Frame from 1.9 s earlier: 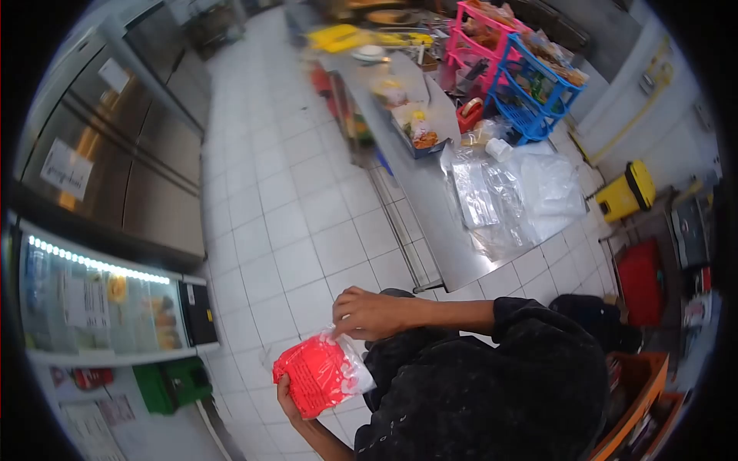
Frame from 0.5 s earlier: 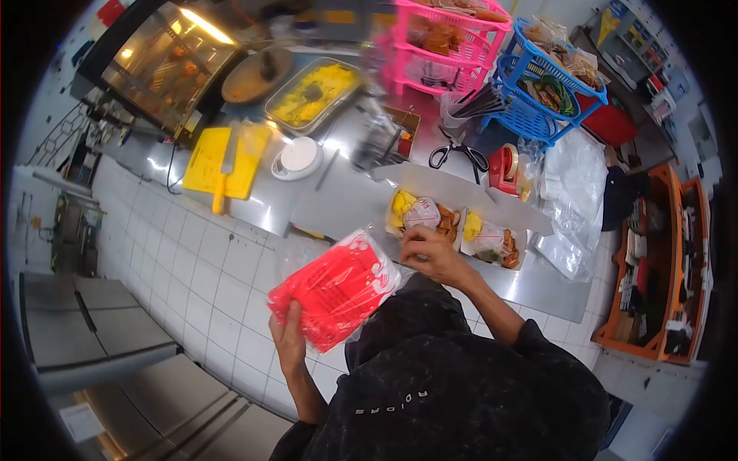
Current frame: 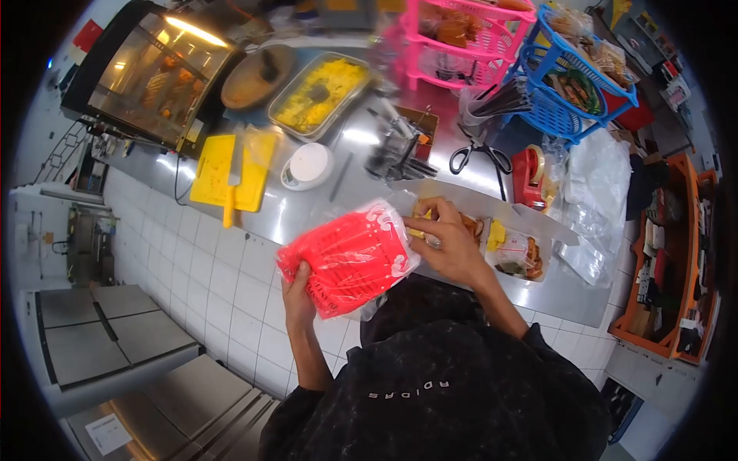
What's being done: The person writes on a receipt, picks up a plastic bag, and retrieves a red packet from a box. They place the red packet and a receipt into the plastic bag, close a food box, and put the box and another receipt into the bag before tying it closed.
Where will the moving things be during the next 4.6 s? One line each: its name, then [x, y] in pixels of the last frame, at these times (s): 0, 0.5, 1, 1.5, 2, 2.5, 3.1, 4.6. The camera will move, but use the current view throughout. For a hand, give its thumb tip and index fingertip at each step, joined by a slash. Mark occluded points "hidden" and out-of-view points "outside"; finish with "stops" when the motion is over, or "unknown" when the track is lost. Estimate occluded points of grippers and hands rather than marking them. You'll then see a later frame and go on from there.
red plastic packet: [348, 259] [339, 238] [335, 235] [345, 236] [354, 233] [335, 227] [351, 229] [480, 156]
clear plastic bag: hidden [355, 281] [342, 278] [340, 275] [332, 270] [331, 265] [333, 270] [294, 250]
left hand: [304, 261]/[306, 243] [293, 229]/[303, 215] [292, 219]/[305, 207] [303, 216]/[312, 205] [341, 233]/[341, 207] [321, 224]/[323, 204] [329, 230]/[330, 208] [279, 238]/[264, 210]
right hand: [412, 244]/[404, 224] [386, 212]/[394, 199] [378, 210]/[375, 195] [402, 186]/[404, 185] [406, 175]/[401, 180] [390, 218]/[379, 190] [381, 193]/[385, 187] [468, 165]/[492, 114]

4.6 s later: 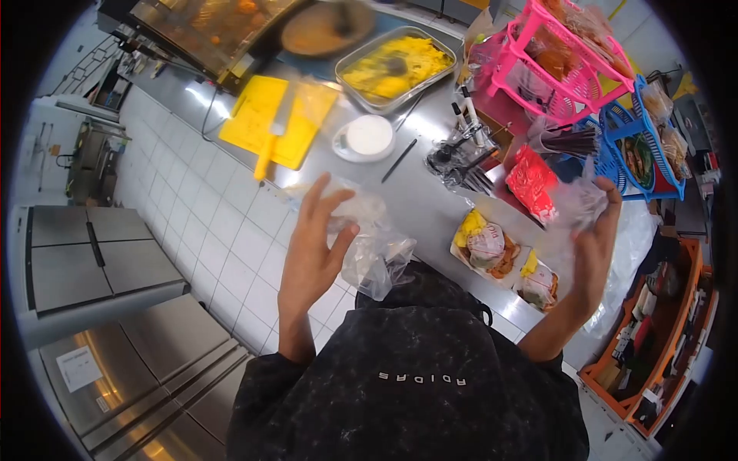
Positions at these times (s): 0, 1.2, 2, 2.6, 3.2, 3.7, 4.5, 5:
clear plastic bag: [371, 244] [384, 222] [417, 220] [371, 188] [416, 204] [380, 153] [477, 165] [477, 165]
orange Mang Katsu food box: [537, 282] [537, 282] [537, 282] [537, 282] [537, 282] [537, 282] [537, 282] [547, 296]
left hand: [354, 226]/[347, 191] [424, 173]/[434, 166] [381, 243]/[378, 222] [416, 309]/[453, 277] [378, 233]/[396, 163] [366, 101]/[355, 75] [547, 276]/[556, 269] [566, 284]/[573, 261]
right hand: [570, 223]/[595, 180] [417, 229]/[417, 220] [468, 222]/[454, 205] [386, 237]/[370, 209] [432, 240]/[441, 201] [587, 319]/[605, 322] [594, 310]/[604, 298] [593, 322]/[592, 314]

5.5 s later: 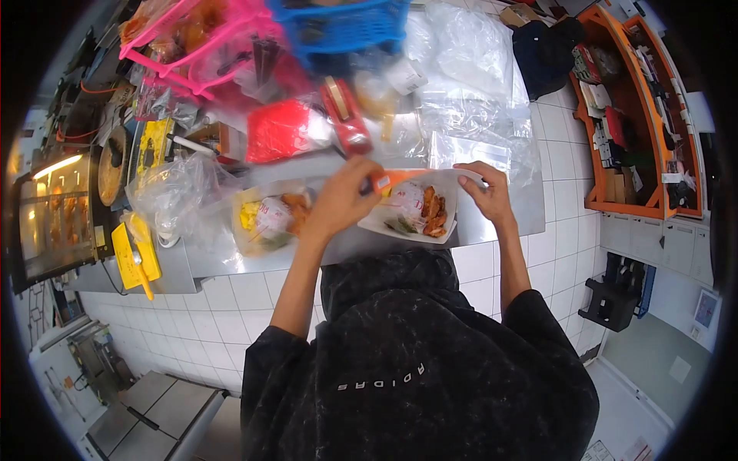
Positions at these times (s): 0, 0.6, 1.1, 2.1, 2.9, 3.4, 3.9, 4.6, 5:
left hand: [377, 189]/[373, 167] [375, 153]/[374, 166] [386, 181]/[385, 175] [391, 178]/[390, 170] [374, 217]/[365, 201] [370, 210]/[365, 198] [368, 213]/[356, 197] [367, 212]/[357, 210] [365, 218]/[356, 210]
right hand: [460, 180]/[457, 168] [447, 144]/[440, 152] [447, 170]/[439, 164] [447, 168]/[439, 165] [461, 197]/[452, 185] [465, 199]/[453, 185] [449, 209]/[454, 184] [466, 184]/[445, 201] [448, 202]/[443, 198]

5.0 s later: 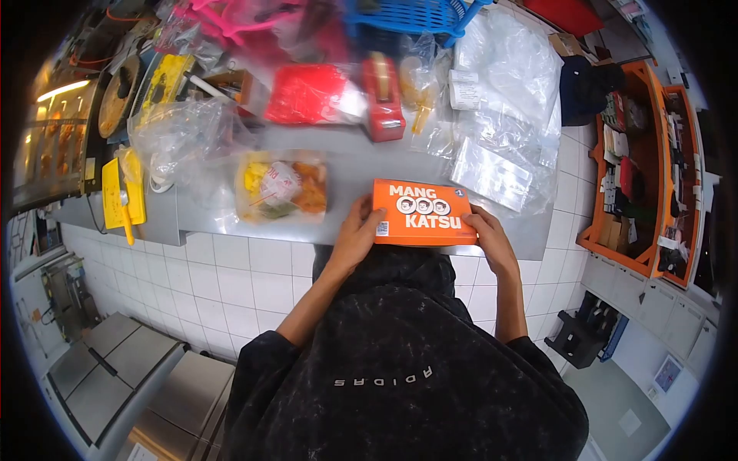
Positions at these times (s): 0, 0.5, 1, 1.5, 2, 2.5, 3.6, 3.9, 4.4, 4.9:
clear plastic bag: [188, 138] [188, 138] [188, 138] [188, 138] [188, 138] [188, 138] [188, 138] [188, 138] [141, 174] [87, 240]
orange Mang Katsu food box: [422, 213] [422, 214] [422, 215] [417, 216] [418, 216] [417, 210] [403, 207] [393, 206] [189, 298] [101, 233]
left hand: [382, 209]/[371, 197] [381, 211]/[371, 196] [382, 211]/[371, 198] [380, 215]/[372, 191] [392, 249]/[380, 195] [387, 241]/[381, 200] [364, 244]/[363, 213] [223, 206]/[208, 200] [139, 227]/[113, 200] [138, 327]/[121, 309]
right hand: [469, 214]/[461, 207] [467, 210]/[461, 206] [467, 207]/[462, 201] [466, 205]/[464, 202] [444, 214]/[461, 189] [429, 245]/[435, 204] [417, 244]/[396, 200] [417, 243]/[396, 194] [251, 330]/[222, 232] [116, 223]/[112, 219]

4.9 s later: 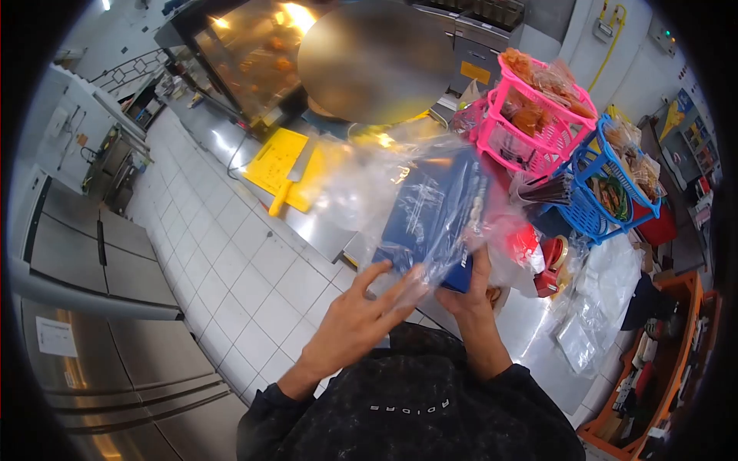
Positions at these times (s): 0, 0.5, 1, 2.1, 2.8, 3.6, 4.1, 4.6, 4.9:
clear plastic bag: [404, 202] [579, 313] [581, 369] [551, 354] [555, 341] stops
orange Mang Katsu food box: [436, 219] [593, 300] [598, 357] [553, 345] [553, 335] stops
orange Mang Katsu food box: [467, 286] [467, 286] [467, 286] [467, 286] [467, 286] [463, 303] [464, 303] [465, 302] [463, 308]
left hand: [391, 314]/[417, 291] [498, 387]/[518, 390] [557, 380]/[562, 327] [540, 333]/[540, 326] [452, 239]/[456, 219] [466, 257]/[469, 257] [482, 259]/[477, 261] [475, 267]/[476, 265] [447, 282]/[448, 275]
right hand: [467, 232]/[438, 218] [605, 314]/[599, 292] [600, 367]/[597, 347] [535, 341]/[566, 334] [565, 332]/[573, 313] [518, 270]/[516, 266] [518, 270]/[507, 274] [515, 279]/[504, 276] [506, 309]/[508, 301]

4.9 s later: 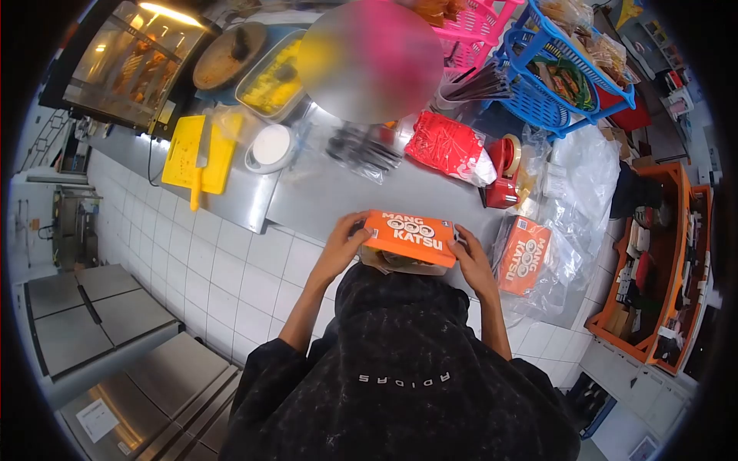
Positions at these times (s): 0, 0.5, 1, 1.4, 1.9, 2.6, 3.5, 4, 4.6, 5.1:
orange Mang Katsu food box: [409, 241] [409, 245] [410, 245] [408, 246] [407, 247] [410, 238] [408, 238] [409, 237] [445, 254] [517, 339]
left hand: [366, 229]/[371, 217] [375, 238]/[369, 225] [374, 238]/[369, 230] [372, 236]/[367, 229] [378, 242]/[369, 218] [389, 263]/[387, 231] [382, 266]/[389, 237] [378, 262]/[388, 238] [376, 239]/[377, 220] [516, 269]/[532, 266]
right hand: [453, 240]/[457, 227] [451, 245]/[448, 239] [452, 243]/[448, 238] [449, 244]/[446, 240] [438, 242]/[453, 226] [417, 269]/[419, 234] [404, 269]/[400, 244] [412, 284]/[398, 243] [447, 298]/[455, 245] [522, 373]/[535, 313]

